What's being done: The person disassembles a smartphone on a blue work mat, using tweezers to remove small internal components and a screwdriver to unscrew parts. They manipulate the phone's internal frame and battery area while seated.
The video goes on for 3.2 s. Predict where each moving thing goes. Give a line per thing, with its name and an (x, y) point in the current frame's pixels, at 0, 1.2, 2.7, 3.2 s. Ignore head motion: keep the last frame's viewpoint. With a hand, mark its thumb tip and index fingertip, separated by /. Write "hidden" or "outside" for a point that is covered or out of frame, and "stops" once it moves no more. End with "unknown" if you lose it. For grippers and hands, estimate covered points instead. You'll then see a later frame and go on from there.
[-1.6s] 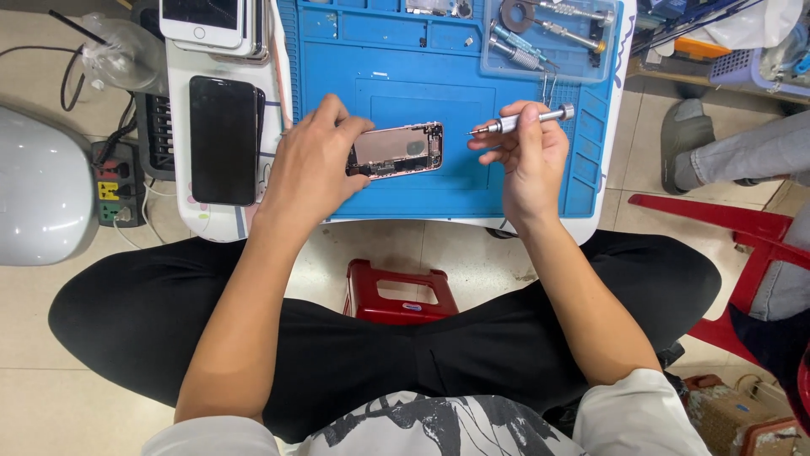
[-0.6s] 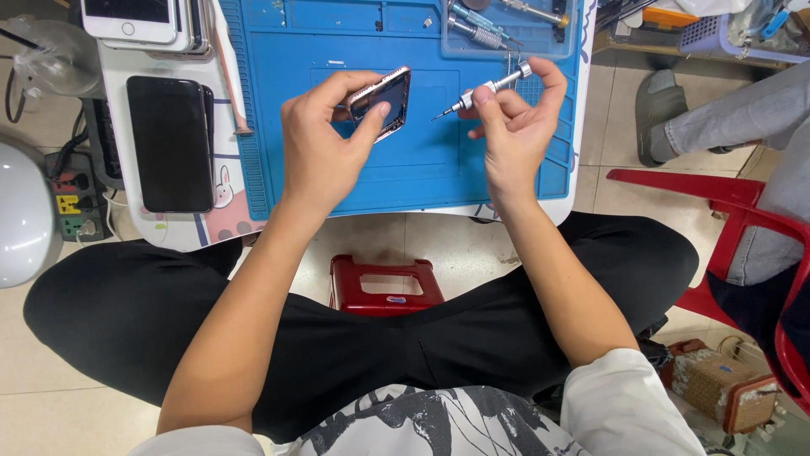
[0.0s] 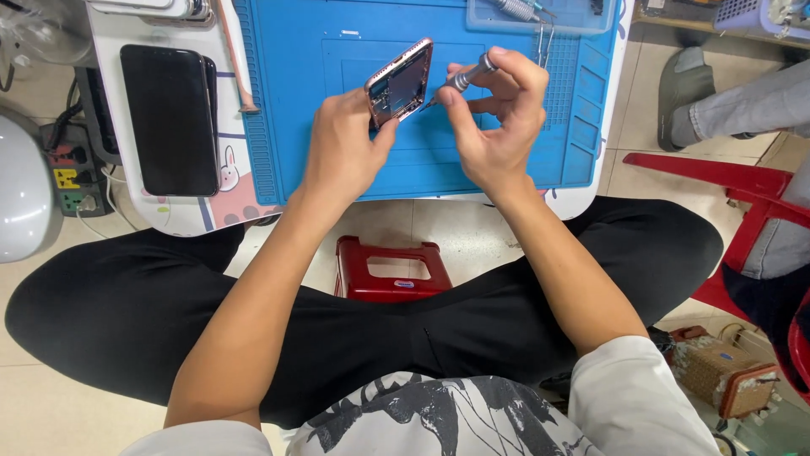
silver precision screwdriver: (463, 79) (426, 88) (420, 83) (413, 85)
right hand: (447, 87)/(492, 58) (416, 101)/(445, 74) (408, 84)/(426, 88) (396, 77)/(421, 92)

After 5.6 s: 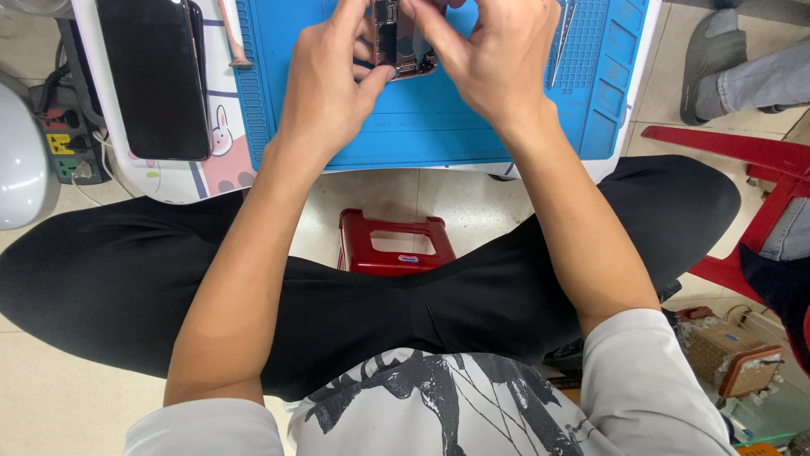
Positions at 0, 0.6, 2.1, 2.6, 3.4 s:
opened rose-gold phone housing: (404, 32) (405, 31) (404, 32) (385, 17) (390, 40)
left hand: (391, 70)/outside (394, 68)/outside (392, 70)/(386, 5) (388, 79)/(371, 23) (392, 111)/(375, 55)

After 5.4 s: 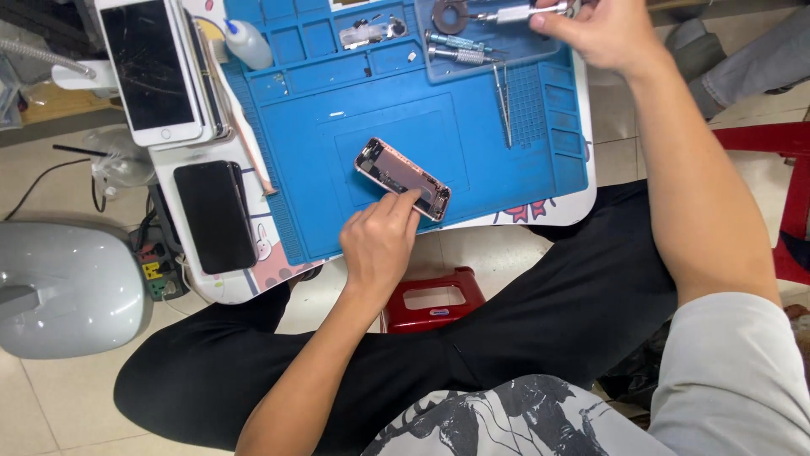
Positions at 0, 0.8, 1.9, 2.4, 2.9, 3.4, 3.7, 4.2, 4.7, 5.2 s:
silver precision screwdriver: (519, 14) (492, 30) (492, 30) hidden hidden hidden hidden hidden hidden hidden
curved metal tweezers: (502, 104) (502, 104) outside outside (488, 2) (483, 8) (482, 8) (480, 12) stops
left hand: (415, 207)/(416, 193) (432, 207)/(423, 183) (429, 202)/(420, 179) stops
right hand: (535, 19)/(544, 4) (502, 41)/(514, 44) outside outside unknown

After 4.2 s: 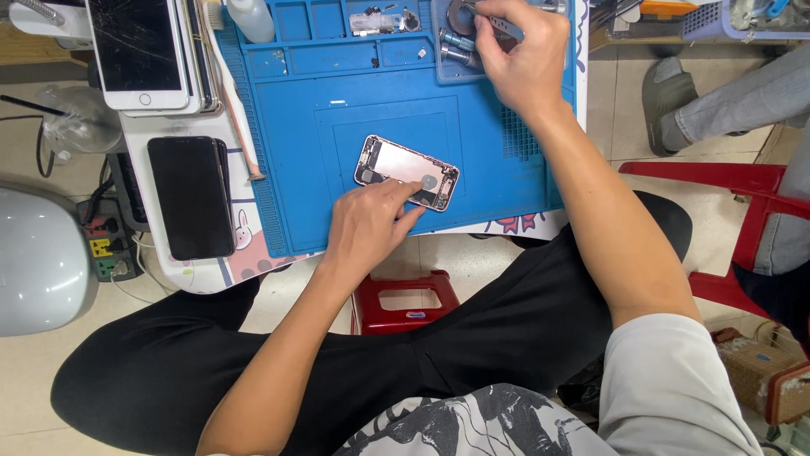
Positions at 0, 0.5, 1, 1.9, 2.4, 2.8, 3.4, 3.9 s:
curved metal tweezers: (504, 24) (506, 23) (502, 27) (501, 27) (506, 27) (498, 34) (500, 33) (516, 62)
left hand: (422, 208)/(420, 183) (422, 208)/(420, 183) (422, 208)/(419, 183) (421, 208)/(419, 184) (421, 208)/(419, 183) (421, 209)/(419, 183) (421, 209)/(420, 183) (420, 187)/(416, 168)
right hand: (481, 15)/(475, 12) (486, 13)/(480, 13) (484, 16)/(478, 14) (482, 16)/(475, 16) (485, 15)/(479, 13) (476, 19)/(475, 11) (481, 19)/(477, 17) (488, 52)/(484, 48)

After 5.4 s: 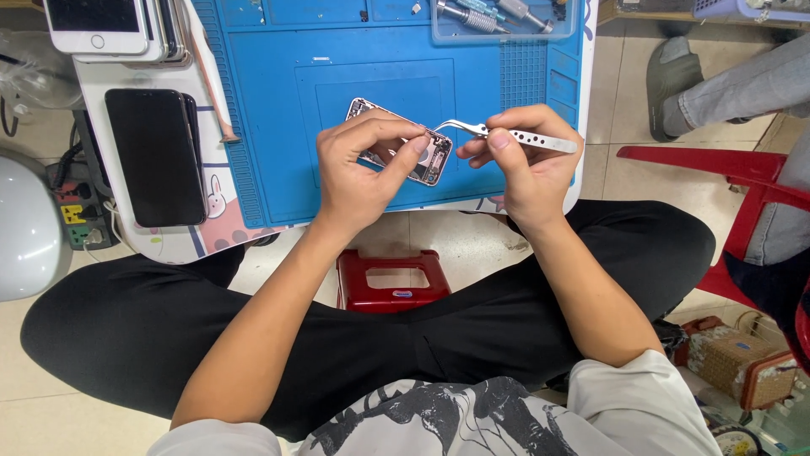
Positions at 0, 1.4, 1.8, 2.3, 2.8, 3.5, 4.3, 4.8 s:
curved metal tweezers: (509, 136) (513, 159) (497, 190) (493, 197) (478, 206) (484, 195) (491, 203) (482, 207)
left hand: (425, 137)/(427, 131) (419, 155)/(417, 149) (419, 157)/(417, 153) (420, 157)/(420, 154) (418, 157)/(419, 154) (413, 156)/(416, 152) (415, 162)/(413, 158) (415, 162)/(415, 157)
right hand: (489, 131)/(487, 123) (474, 155)/(487, 149) (454, 180)/(462, 183) (453, 183)/(459, 190) (454, 186)/(446, 196) (445, 182)/(451, 187) (453, 186)/(458, 196) (454, 187)/(451, 199)

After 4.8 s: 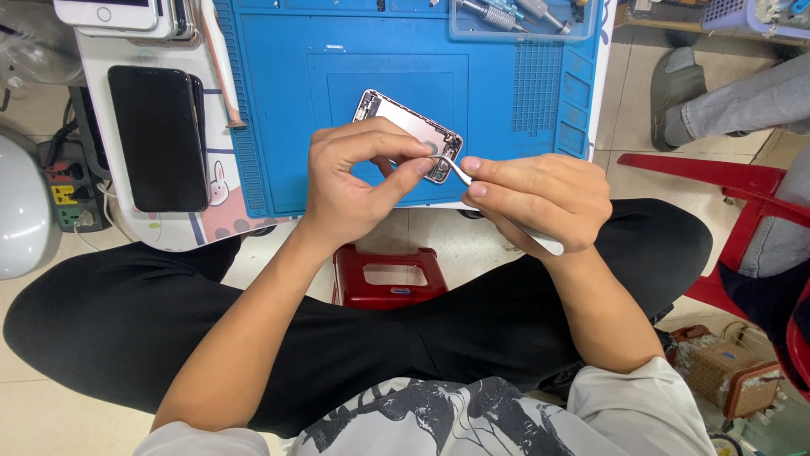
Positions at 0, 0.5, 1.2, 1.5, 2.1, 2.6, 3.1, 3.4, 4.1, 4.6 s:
opened rose-gold phone housing: (409, 136) (409, 136) (409, 136) (409, 136) (409, 136) (423, 153) (386, 129) (382, 115) (371, 97) (382, 86)
curved metal tweezers: (497, 206) (504, 175) (498, 176) (493, 178) (502, 144) (541, 111) (515, 108) (506, 111) (496, 100) (494, 80)
left hand: (431, 156)/(431, 152) (431, 158)/(428, 152) (430, 152)/(430, 142) (428, 150)/(431, 139) (395, 168)/(364, 83) (385, 160)/(386, 112) (380, 125)/(389, 98) (383, 120)/(391, 101) (386, 111)/(369, 126) (394, 101)/(373, 121)
right hand: (469, 185)/(466, 197) (465, 170)/(473, 171) (460, 163)/(468, 167) (456, 158)/(460, 167) (478, 133)/(477, 133) (512, 98)/(510, 98) (488, 99)/(488, 99) (482, 105)/(481, 103) (476, 92)/(476, 90) (472, 74)/(472, 74)

